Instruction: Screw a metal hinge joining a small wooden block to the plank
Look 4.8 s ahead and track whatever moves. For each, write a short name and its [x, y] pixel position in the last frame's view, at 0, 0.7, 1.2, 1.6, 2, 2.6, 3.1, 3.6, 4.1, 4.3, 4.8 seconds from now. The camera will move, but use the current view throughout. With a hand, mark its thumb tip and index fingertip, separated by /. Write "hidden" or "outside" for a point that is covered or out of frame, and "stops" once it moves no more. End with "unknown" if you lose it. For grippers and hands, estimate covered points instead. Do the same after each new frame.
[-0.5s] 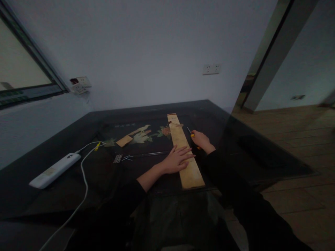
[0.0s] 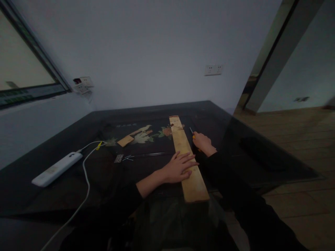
yellow and black screwdriver: [195, 137] [194, 136] [186, 130] [191, 137] stops
small wooden block: [126, 141] [126, 141] [124, 139] [144, 139] [157, 135] stops
bunch of screws: [128, 158] [128, 158] [128, 158] [128, 158] [128, 158] [129, 159] [130, 159] [148, 157] [169, 163] stops
left hand: [191, 172]/[199, 164] [149, 140]/[150, 134] [132, 144]/[132, 140] [149, 145]/[150, 140] [162, 143]/[162, 137] [149, 139]/[151, 133] [126, 161]/[130, 156] [144, 157]/[148, 156] [168, 164]/[170, 163] [163, 161]/[166, 159] [117, 161]/[118, 155]
right hand: [194, 138]/[193, 135] [193, 139]/[195, 136] [189, 135]/[190, 134] [184, 138]/[185, 139] [181, 141]/[181, 138] stops

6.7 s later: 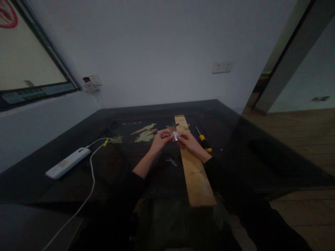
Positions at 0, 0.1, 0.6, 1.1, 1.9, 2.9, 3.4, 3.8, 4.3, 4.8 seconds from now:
metal hinge: [175, 136] [175, 135] [175, 137] [176, 138] [175, 137] [176, 141] [171, 140] [171, 141] [172, 140] [177, 138]
single silver screw: hidden hidden hidden hidden hidden hidden hidden hidden [169, 151] [188, 132]
left hand: [174, 137]/[171, 134] [174, 137]/[172, 134] [176, 139]/[176, 135] [177, 141]/[178, 137] [175, 138]/[176, 132] [177, 146]/[178, 137] [173, 144]/[172, 138] [173, 145]/[172, 139] [172, 146]/[173, 139] [179, 142]/[177, 138]
right hand: [176, 137]/[178, 140] [176, 136]/[178, 140] [176, 139]/[178, 141] [178, 140]/[180, 143] [177, 137]/[180, 141] [175, 139]/[179, 144] [171, 154]/[172, 155] [169, 162]/[169, 160] [169, 152]/[170, 152] [186, 135]/[187, 132]

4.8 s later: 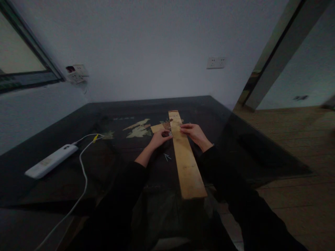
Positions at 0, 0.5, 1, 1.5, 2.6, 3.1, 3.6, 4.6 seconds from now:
single silver screw: [181, 128] [181, 127] [182, 127] [182, 127] hidden hidden hidden [177, 134]
right hand: [180, 130]/[181, 127] [180, 127]/[182, 127] [181, 129]/[182, 128] [182, 130]/[182, 128] [183, 129]/[183, 130] [185, 127]/[184, 130] [184, 127]/[183, 129] [177, 132]/[177, 134]

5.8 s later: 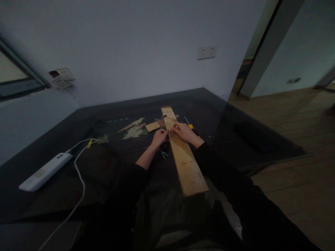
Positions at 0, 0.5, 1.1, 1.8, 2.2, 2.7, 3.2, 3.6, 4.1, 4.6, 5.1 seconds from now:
yellow and black screwdriver: [191, 126] [191, 126] [191, 126] [191, 126] [191, 126] [191, 126] [191, 126] [190, 127] [189, 127] [191, 107] [190, 114]
right hand: [172, 128]/[172, 130] [171, 129]/[172, 131] [172, 129]/[172, 131] [169, 129]/[170, 130] [168, 130]/[169, 130] [169, 128]/[169, 130] [168, 128]/[169, 129] [188, 132]/[190, 124] [191, 132]/[190, 124] [200, 100]/[203, 100] [199, 104]/[202, 106]

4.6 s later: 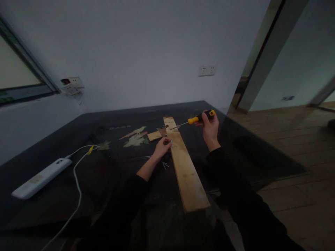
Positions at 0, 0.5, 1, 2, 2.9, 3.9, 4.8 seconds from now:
yellow and black screwdriver: [194, 120] [193, 127] [191, 128] [176, 120] stops
right hand: [202, 114]/[205, 114] [201, 118]/[204, 119] [198, 119]/[201, 118] [173, 114]/[173, 106] [175, 105]/[174, 105] [177, 106]/[175, 105] [175, 103]/[175, 103]

